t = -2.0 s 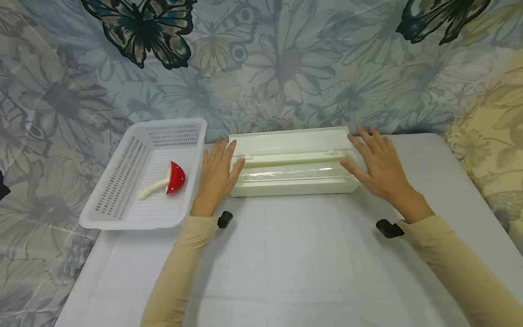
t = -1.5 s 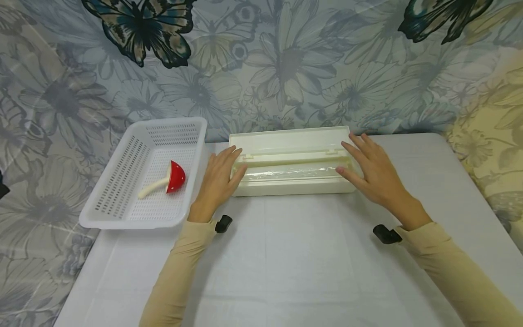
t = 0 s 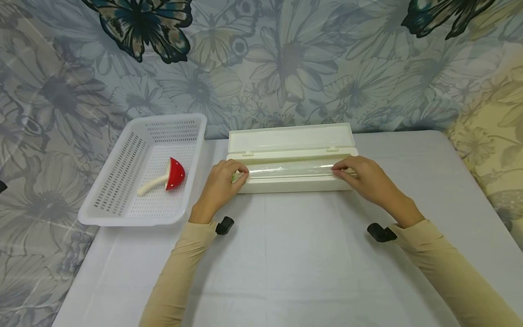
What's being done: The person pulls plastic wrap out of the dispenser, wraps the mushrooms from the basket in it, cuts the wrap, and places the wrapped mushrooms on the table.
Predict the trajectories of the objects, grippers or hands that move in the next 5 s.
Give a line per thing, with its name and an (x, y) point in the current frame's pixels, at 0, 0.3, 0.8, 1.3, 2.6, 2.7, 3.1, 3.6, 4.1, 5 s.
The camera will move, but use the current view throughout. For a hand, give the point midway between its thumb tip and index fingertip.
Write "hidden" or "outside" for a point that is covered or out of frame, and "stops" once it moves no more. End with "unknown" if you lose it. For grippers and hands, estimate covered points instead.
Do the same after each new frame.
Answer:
left hand: (254, 174) (254, 173) (252, 170) (251, 168) (248, 165) (248, 164) (248, 160) (242, 160) (243, 157) (241, 165)
right hand: (342, 172) (343, 169) (345, 165) (347, 162) (361, 156) (361, 156) (363, 156) (363, 156) (365, 157) (374, 164)

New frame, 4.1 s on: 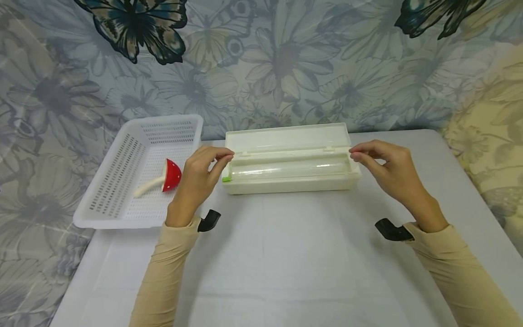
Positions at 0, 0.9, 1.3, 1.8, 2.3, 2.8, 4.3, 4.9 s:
clear plastic wrap: (292, 164) (294, 168) (292, 165) (294, 166) (293, 172) (295, 182) (296, 211) (296, 208)
left hand: (239, 157) (237, 166) (237, 163) (235, 163) (235, 182) (237, 204) (246, 248) (249, 239)
right hand: (361, 157) (369, 163) (367, 159) (370, 160) (373, 174) (376, 187) (371, 235) (364, 232)

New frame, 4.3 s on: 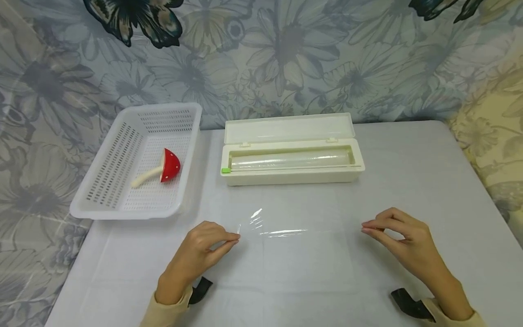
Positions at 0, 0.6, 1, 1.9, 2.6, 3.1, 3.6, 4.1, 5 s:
clear plastic wrap: (297, 205) (297, 202) (298, 206) (296, 208) (297, 211) (298, 215) (298, 217) (298, 219) (297, 230)
left hand: (245, 243) (249, 233) (245, 228) (247, 242) (243, 248) (243, 257) (244, 262) (239, 262) (237, 285)
right hand: (375, 232) (367, 227) (367, 223) (368, 230) (373, 237) (375, 252) (374, 257) (377, 262) (377, 291)

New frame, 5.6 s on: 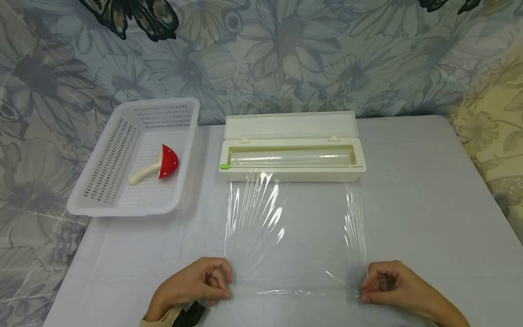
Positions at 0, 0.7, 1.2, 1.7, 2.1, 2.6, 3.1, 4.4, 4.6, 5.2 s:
left hand: (234, 294) (231, 304) (236, 302) (233, 303) (224, 287) (231, 239) (236, 202) (239, 180) (239, 184) (237, 185)
right hand: (375, 299) (376, 311) (369, 307) (374, 308) (377, 270) (366, 223) (363, 196) (362, 185) (362, 188) (365, 191)

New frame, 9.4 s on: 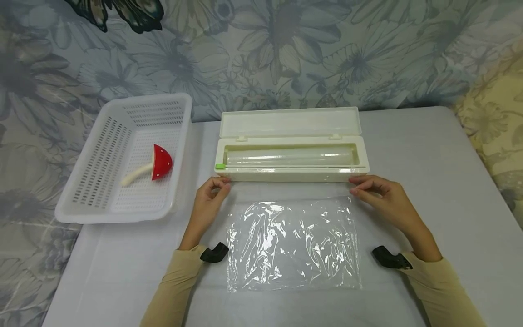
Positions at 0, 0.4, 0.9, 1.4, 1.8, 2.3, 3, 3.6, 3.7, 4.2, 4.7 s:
left hand: (234, 189) (233, 183) (234, 183) (227, 175) (239, 172) (239, 170) (230, 175) (225, 183) (223, 185) (219, 189) (203, 186)
right hand: (362, 194) (361, 194) (361, 193) (375, 180) (360, 174) (365, 174) (367, 266) (368, 273) (367, 273) (365, 283) (366, 284)

